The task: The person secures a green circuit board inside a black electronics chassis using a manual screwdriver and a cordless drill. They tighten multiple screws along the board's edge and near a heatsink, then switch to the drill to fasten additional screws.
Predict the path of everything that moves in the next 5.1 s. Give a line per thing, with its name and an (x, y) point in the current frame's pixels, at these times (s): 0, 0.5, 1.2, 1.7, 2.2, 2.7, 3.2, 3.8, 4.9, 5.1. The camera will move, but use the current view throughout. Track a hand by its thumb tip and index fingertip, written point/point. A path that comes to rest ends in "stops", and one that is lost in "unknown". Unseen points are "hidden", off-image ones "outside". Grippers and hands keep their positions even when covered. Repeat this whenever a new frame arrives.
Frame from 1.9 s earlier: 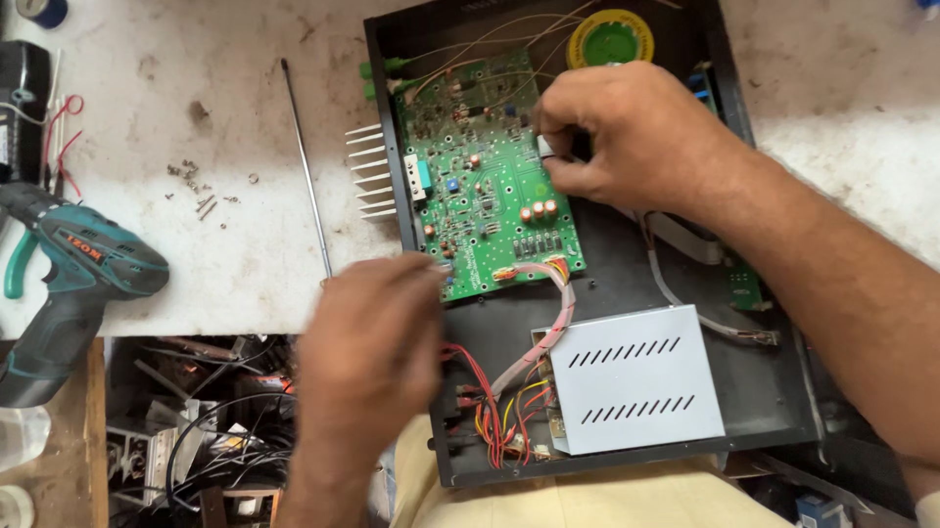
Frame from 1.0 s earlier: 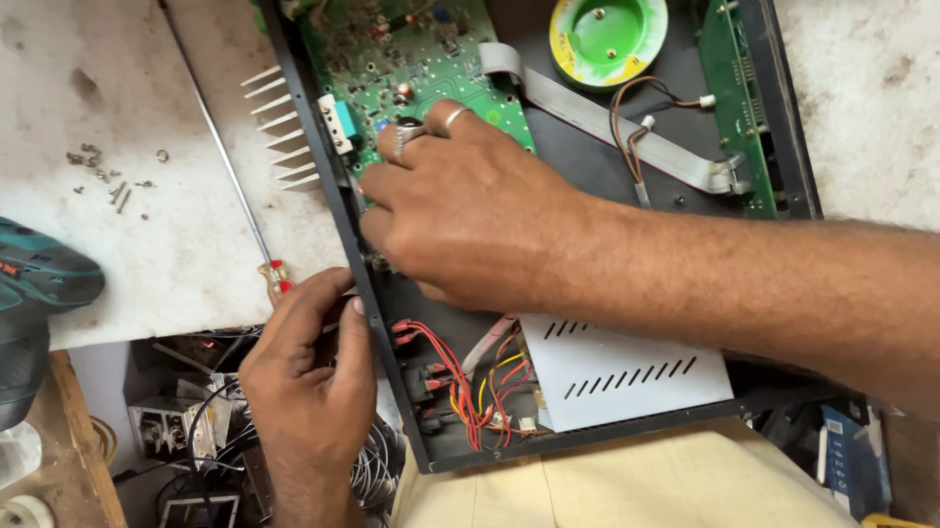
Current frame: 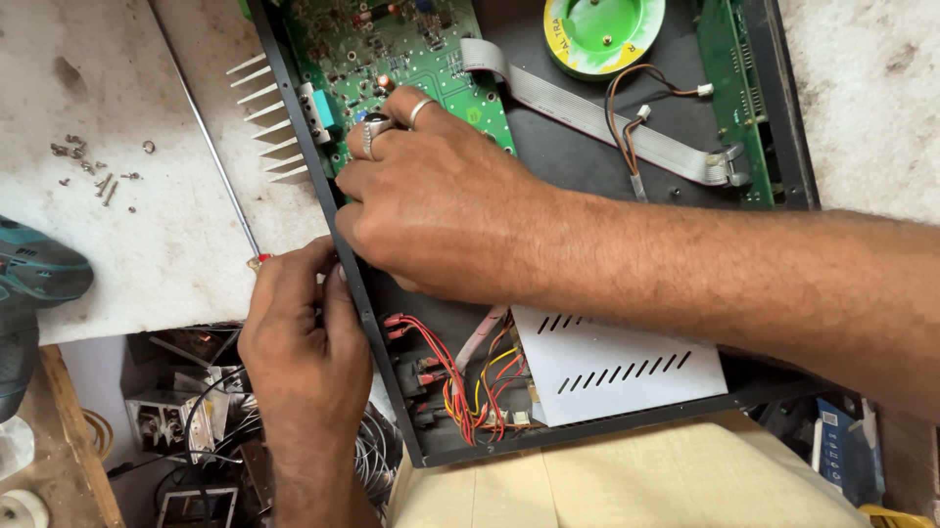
black electronics chassis: (566, 173) (615, 210) (546, 171) stops
green circuit board: (397, 73) (461, 117) (396, 45) (402, 8) (397, 44) (410, 65) (426, 71) (426, 78) (340, 99) (339, 91)
left hand: (338, 271)/(334, 235) (386, 291)/(385, 268) (377, 33)/outside outside outside (451, 15)/outside (456, 24)/outside (465, 19)/outside outside (72, 267)/(65, 210)
right hand: (392, 248)/(397, 229) (446, 287)/(437, 262) (481, 96)/outside (510, 90)/outside (508, 74)/outside (509, 19)/outside outside outside (461, 146)/outside (450, 144)/outside

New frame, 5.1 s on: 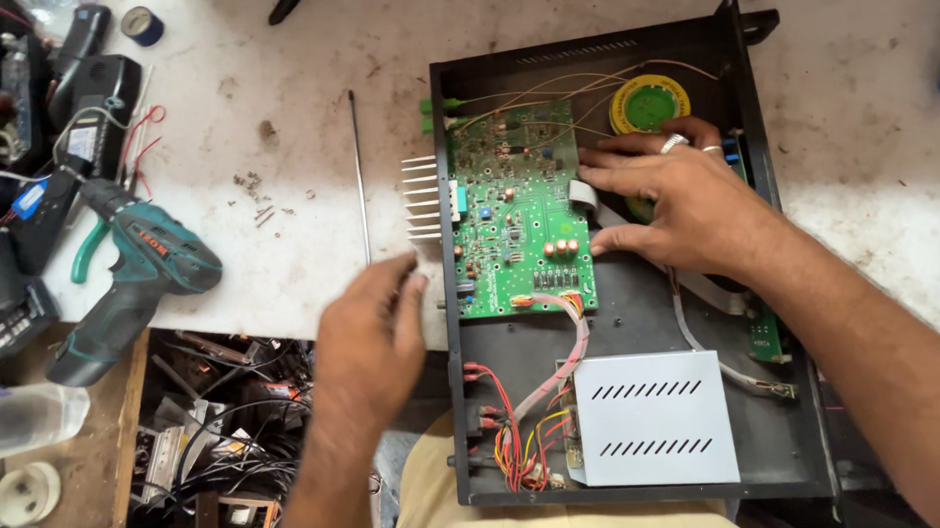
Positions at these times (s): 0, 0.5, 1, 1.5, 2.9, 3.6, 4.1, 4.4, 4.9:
long red-handled screwdriver: (363, 220) (363, 220) (363, 220) (363, 220) (334, 244) (351, 407) (156, 443) (177, 406) (169, 347)
green circuit board: (521, 210) (526, 194) (529, 195) (523, 193) (421, 247) stops
small metal screw: hidden hidden hidden hidden (405, 295) (465, 279) (437, 326) (382, 337) (339, 258)
left hand: (417, 274)/(410, 246) (468, 270)/(460, 237) (450, 296)/(449, 239) (293, 242)/(277, 222) (304, 350)/(284, 319) (181, 505)/(214, 464) (21, 469)/(64, 430) (129, 437)/(161, 418) (115, 362)/(141, 354)
right hand: (598, 254)/(579, 173) (607, 235)/(591, 158) (605, 236)/(591, 158) (601, 235)/(584, 151) (420, 315)/(412, 297) (486, 285)/(476, 266) (454, 335)/(442, 313) (394, 344)/(384, 324) (336, 478)/(359, 424)

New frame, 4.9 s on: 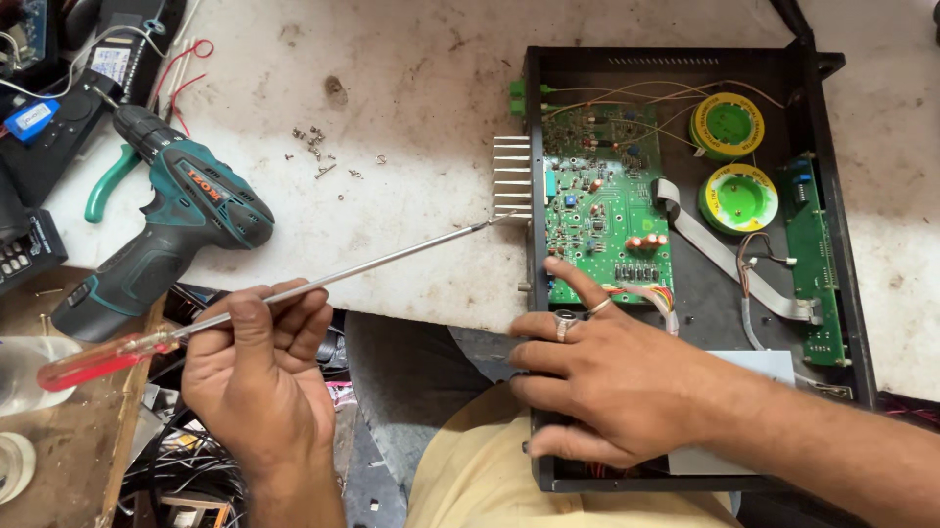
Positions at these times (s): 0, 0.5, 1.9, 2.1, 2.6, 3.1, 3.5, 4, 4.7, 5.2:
black electronics chassis: (690, 264) (755, 279) (751, 292) (749, 291) (744, 292) (740, 291) (727, 278) (749, 289) stops
long red-handled screwdriver: (272, 298) (307, 332) (385, 358) (386, 358) (374, 377) (378, 375) (391, 367) (407, 367) (405, 364) (402, 390)
green circuit board: (605, 202) (605, 202) (611, 224) (615, 224) (623, 226) (626, 226) (625, 231) (639, 245) stops
small metal screw: (498, 219) (499, 282) (544, 289) (543, 287) hidden hidden hidden hidden hidden hidden
left hand: (240, 304)/(259, 299) (279, 322)/(284, 317) (359, 340)/(350, 333) (364, 338)/(355, 332) (371, 350)/(354, 344) (388, 348)/(375, 339) (399, 346)/(393, 334) (415, 363)/(410, 352) (407, 364)/(403, 353) (290, 443)/(340, 366)
right hand: (530, 448)/(530, 395) (594, 501)/(627, 472) (575, 322)/(584, 257) (577, 324)/(584, 262) (580, 326)/(588, 264) (580, 326)/(588, 265) (584, 336)/(594, 267) (374, 186)/(374, 170) (390, 155)/(399, 149) (518, 384)/(494, 383)

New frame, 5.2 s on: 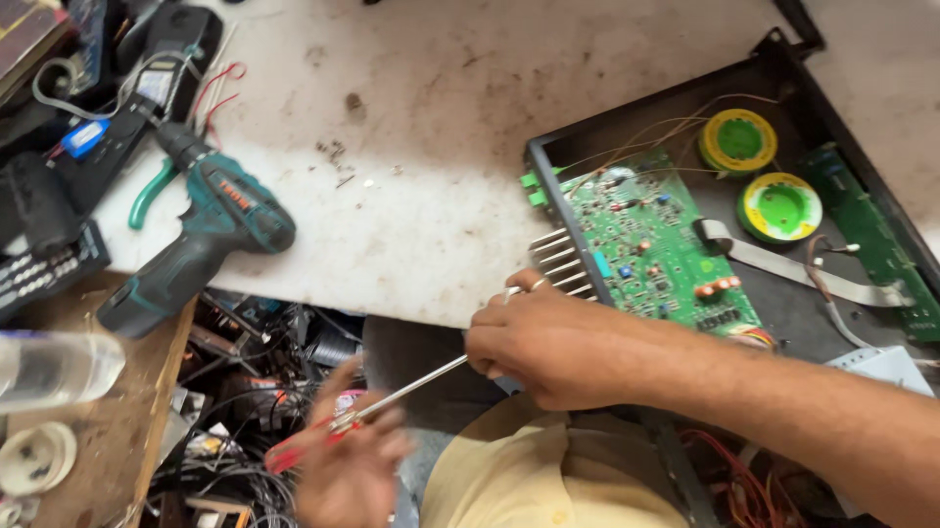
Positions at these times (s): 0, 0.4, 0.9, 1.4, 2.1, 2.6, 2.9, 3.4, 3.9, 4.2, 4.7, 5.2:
left hand: (302, 428)/(351, 359) (292, 420)/(309, 417) (302, 416)/(319, 414) (306, 413)/(322, 410) (319, 414)/(324, 399) (330, 418)/(329, 388) (337, 421)/(328, 396) (343, 419)/(343, 406) (349, 429)/(347, 408) (356, 420)/(353, 402) (347, 404)/(346, 420) (351, 408)/(346, 409)
right hand: (517, 376)/(493, 373) (641, 284)/(647, 269) (631, 286)/(633, 278) stops

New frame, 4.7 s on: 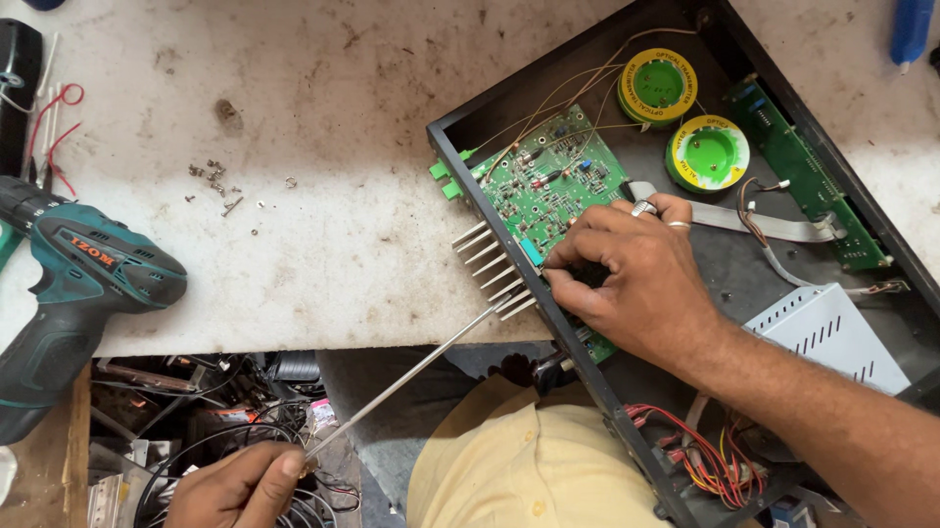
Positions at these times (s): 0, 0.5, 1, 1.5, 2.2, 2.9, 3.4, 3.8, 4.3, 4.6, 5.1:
left hand: (292, 450)/(297, 464) (295, 456)/(291, 456) (308, 471)/(297, 442) (297, 459)/(292, 444) (297, 456)/(291, 447) (297, 469)/(278, 441) (285, 439)/(284, 450) (290, 442)/(286, 451) (273, 456)/(283, 457) stops
right hand: (557, 280)/(563, 275) (554, 279)/(560, 274) (555, 282)/(558, 271) (554, 283)/(565, 280) (558, 278)/(562, 267) (563, 272)/(573, 264) (558, 263)/(570, 250) (552, 277)/(539, 245) (566, 278)/(535, 248) (562, 272)/(545, 248) (559, 280)/(545, 250)

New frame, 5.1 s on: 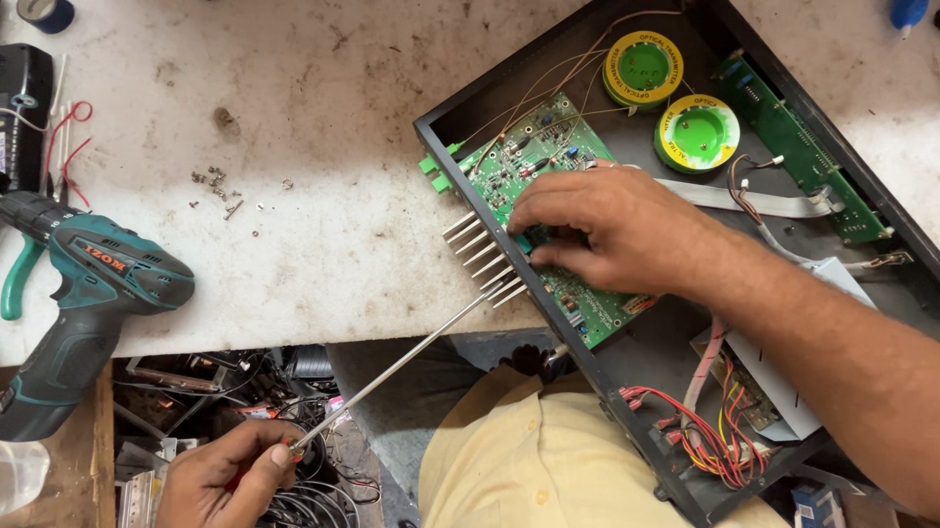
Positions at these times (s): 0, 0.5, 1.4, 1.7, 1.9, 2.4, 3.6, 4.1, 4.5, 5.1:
black electronics chassis: (679, 229) (679, 229) (679, 229) (679, 229) (679, 229) (679, 229) (679, 229) (679, 229) (679, 229) (651, 200)
long red-handled screwdriver: (352, 400) (352, 402) (356, 394) (295, 363) (283, 294) (327, 234) (304, 367) (349, 407) (359, 409) (302, 378)
small metal screw: hidden hidden hidden hidden hidden hidden (530, 224) (556, 264) (566, 265) (457, 238)
left hand: (278, 444)/(288, 445) (288, 449)/(293, 443) (284, 448)/(280, 444) (234, 438)/(229, 418) (267, 347)/(242, 338) (226, 217)/(211, 220) (213, 457)/(209, 416) (213, 491)/(221, 452) (256, 491)/(249, 447) (216, 438)/(207, 405)
right hand: (534, 259)/(520, 231) (543, 261)/(517, 227) (544, 257)/(518, 218) (522, 254)/(494, 212) (522, 259)/(492, 217) (526, 254)/(508, 217) (550, 224)/(538, 201) (578, 272)/(566, 250) (513, 327)/(475, 260) (457, 283)/(444, 197)

